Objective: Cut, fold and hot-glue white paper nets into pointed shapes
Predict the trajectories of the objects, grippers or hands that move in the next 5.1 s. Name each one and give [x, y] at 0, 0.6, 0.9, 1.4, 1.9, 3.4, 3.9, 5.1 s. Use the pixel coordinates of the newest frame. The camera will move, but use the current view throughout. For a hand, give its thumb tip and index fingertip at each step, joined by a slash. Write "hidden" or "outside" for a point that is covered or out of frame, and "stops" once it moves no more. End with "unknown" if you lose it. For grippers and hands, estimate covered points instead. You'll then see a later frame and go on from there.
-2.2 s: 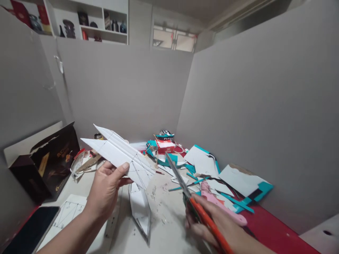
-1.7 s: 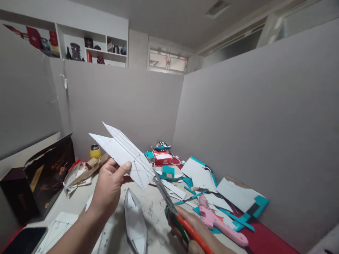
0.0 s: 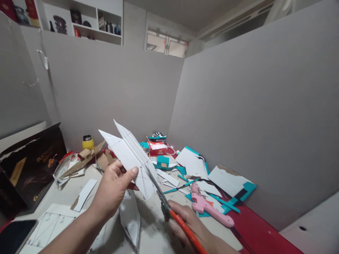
orange and green scissors: [167, 206] [168, 205] [171, 206] [171, 208] [171, 211] [171, 214] [174, 218] [183, 210]
pointed white paper net: [130, 159] [134, 165] [134, 166] [135, 168] [141, 174] [144, 187] [145, 186] [130, 175]
left hand: [140, 167]/[139, 165] [144, 170]/[143, 169] [144, 168]/[147, 172] [142, 168]/[142, 180] [150, 176]/[149, 190] [145, 172]/[148, 169] [145, 174]/[147, 172] [129, 158]/[131, 156]
right hand: [168, 220]/[172, 226] [167, 222]/[170, 222] [169, 219]/[177, 225] [169, 219]/[182, 227] [168, 221]/[176, 228] [168, 226]/[175, 229] [170, 232]/[172, 228] [188, 220]/[189, 237]

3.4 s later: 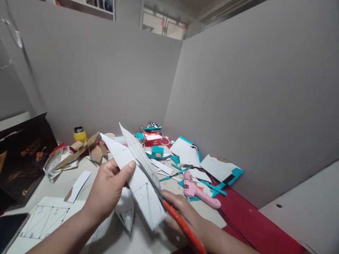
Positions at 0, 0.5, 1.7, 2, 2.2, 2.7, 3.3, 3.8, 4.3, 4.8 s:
orange and green scissors: [163, 202] [166, 205] [175, 198] [170, 197] [171, 197] [172, 197] [166, 198] [164, 199] [164, 200] [161, 200]
pointed white paper net: [136, 178] [137, 177] [121, 167] [131, 176] [130, 174] [128, 170] [133, 177] [140, 187] [141, 188] [140, 190]
left hand: [137, 163]/[141, 160] [136, 165]/[139, 163] [120, 149]/[123, 148] [130, 158]/[130, 167] [129, 156]/[129, 165] [129, 156]/[133, 156] [135, 159]/[134, 160] [140, 167]/[142, 167] [142, 168]/[143, 168] [144, 169]/[144, 175]
right hand: [160, 213]/[167, 215] [162, 218]/[164, 214] [178, 208]/[180, 222] [174, 207]/[178, 224] [175, 205]/[176, 223] [174, 205]/[177, 224] [167, 206]/[177, 222] [162, 209]/[166, 220] [163, 208]/[164, 223] [157, 208]/[160, 220]

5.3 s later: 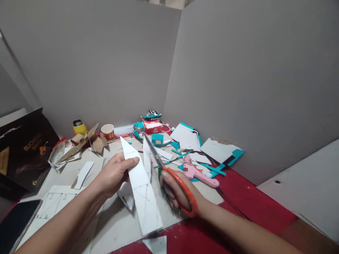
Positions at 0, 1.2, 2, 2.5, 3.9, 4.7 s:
orange and green scissors: [163, 169] [176, 168] [167, 171] [189, 163] [163, 181] [159, 192]
pointed white paper net: [139, 181] [137, 162] [137, 170] [146, 204] [94, 132] [103, 130]
left hand: [141, 157]/[139, 163] [131, 149]/[135, 154] [135, 158]/[135, 153] [161, 182]/[158, 191] [122, 154]/[120, 153] [121, 155]/[119, 152]
right hand: [162, 170]/[163, 185] [159, 184]/[162, 176] [164, 181]/[161, 183] [169, 176]/[170, 170] [160, 200]/[162, 194] [156, 207]/[160, 204]

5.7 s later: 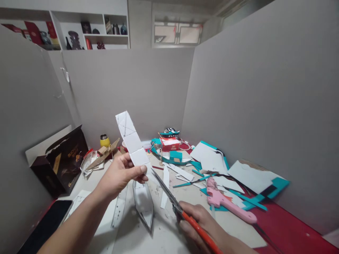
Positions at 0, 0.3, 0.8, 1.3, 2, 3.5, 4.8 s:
orange and green scissors: [180, 211] [182, 213] [181, 212] [182, 213] [187, 194] [177, 187] [177, 187]
pointed white paper net: [135, 148] [136, 149] [136, 148] [135, 144] [121, 139] [152, 181] [151, 185]
left hand: [149, 168]/[146, 163] [149, 168]/[147, 163] [149, 168]/[147, 163] [151, 168]/[150, 163] [135, 155]/[133, 153] [153, 194]/[153, 191] [153, 192]/[156, 201]
right hand: [177, 220]/[186, 227] [180, 223]/[187, 230] [179, 223]/[187, 228] [177, 221]/[189, 228] [187, 198]/[196, 202] [152, 184]/[154, 183] [150, 180]/[151, 182]

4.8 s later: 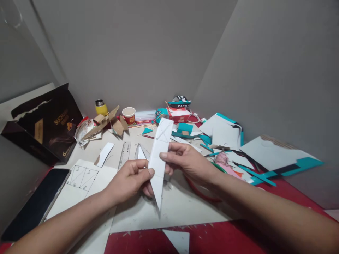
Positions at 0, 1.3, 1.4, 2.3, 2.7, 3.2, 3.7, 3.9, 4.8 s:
pointed white paper net: [159, 161] [160, 197] [159, 187] [164, 198] [165, 196] [163, 198] [159, 196] [157, 199] [146, 184]
left hand: [162, 170]/[163, 177] [152, 160]/[146, 166] [147, 156]/[143, 162] [144, 169]/[153, 162] [144, 163]/[149, 160] [150, 160]/[148, 164] [150, 156]/[150, 168] [152, 159]/[147, 173] [142, 150]/[139, 161]
right hand: [159, 156]/[158, 157] [150, 173]/[153, 176] [150, 179]/[153, 182] [155, 186]/[158, 190] [155, 186]/[152, 183] [158, 169]/[158, 180] [156, 173]/[158, 173] [156, 169]/[158, 169] [172, 144]/[174, 138]

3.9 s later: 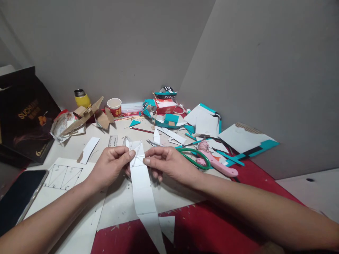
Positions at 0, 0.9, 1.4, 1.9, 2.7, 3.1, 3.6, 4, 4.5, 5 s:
orange and green scissors: [183, 153] [183, 153] [183, 153] [183, 153] [183, 153] [183, 153] [183, 153] [175, 155] [173, 156] [176, 154]
pointed white paper net: [143, 192] [132, 178] [135, 174] [139, 184] [139, 189] [113, 171] [109, 171] [106, 171] [108, 174] [139, 209]
left hand: [137, 152]/[133, 167] [127, 144]/[124, 155] [128, 146]/[126, 152] [131, 149]/[126, 155] [134, 151]/[129, 157] [119, 146]/[116, 143] unknown
right hand: [142, 163]/[144, 162] [158, 135]/[160, 130] [159, 133]/[158, 124] [154, 191]/[136, 186] [157, 226]/[142, 204] [169, 221]/[160, 203] [212, 148]/[207, 146] [194, 162]/[189, 158] [184, 161]/[183, 164] [142, 183]/[150, 189]

